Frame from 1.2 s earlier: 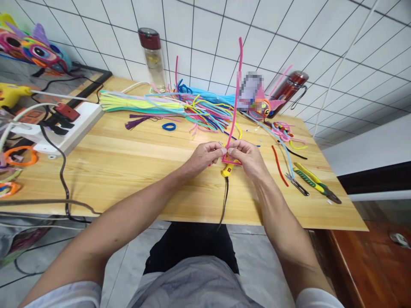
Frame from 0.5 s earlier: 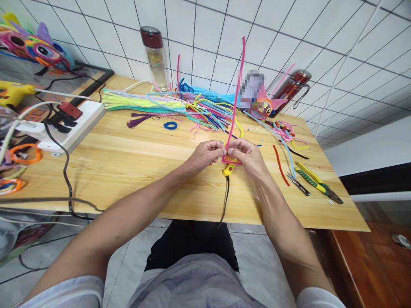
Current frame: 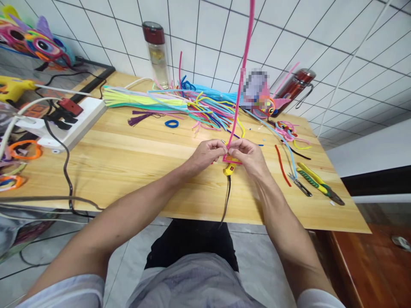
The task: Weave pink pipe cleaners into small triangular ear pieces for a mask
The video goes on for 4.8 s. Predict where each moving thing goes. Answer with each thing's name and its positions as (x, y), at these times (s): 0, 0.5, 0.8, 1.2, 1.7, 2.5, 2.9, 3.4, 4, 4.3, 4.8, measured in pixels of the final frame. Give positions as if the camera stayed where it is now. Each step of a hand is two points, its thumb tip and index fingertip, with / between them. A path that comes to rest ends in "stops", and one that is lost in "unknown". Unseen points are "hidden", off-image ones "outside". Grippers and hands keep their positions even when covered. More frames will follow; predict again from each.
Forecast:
long pink pipe cleaner with a triangular end: (238, 107) (236, 106) (236, 113) (241, 112) (241, 111) (242, 160) (225, 165) (232, 167) stops
left hand: (226, 152)/(225, 154) (224, 150)/(221, 152) (224, 152)/(221, 153) (225, 154)/(222, 155) (226, 154)/(223, 155) (222, 147)/(220, 150) (221, 143)/(219, 145) (227, 145)/(225, 147) (228, 145)/(226, 147) stops

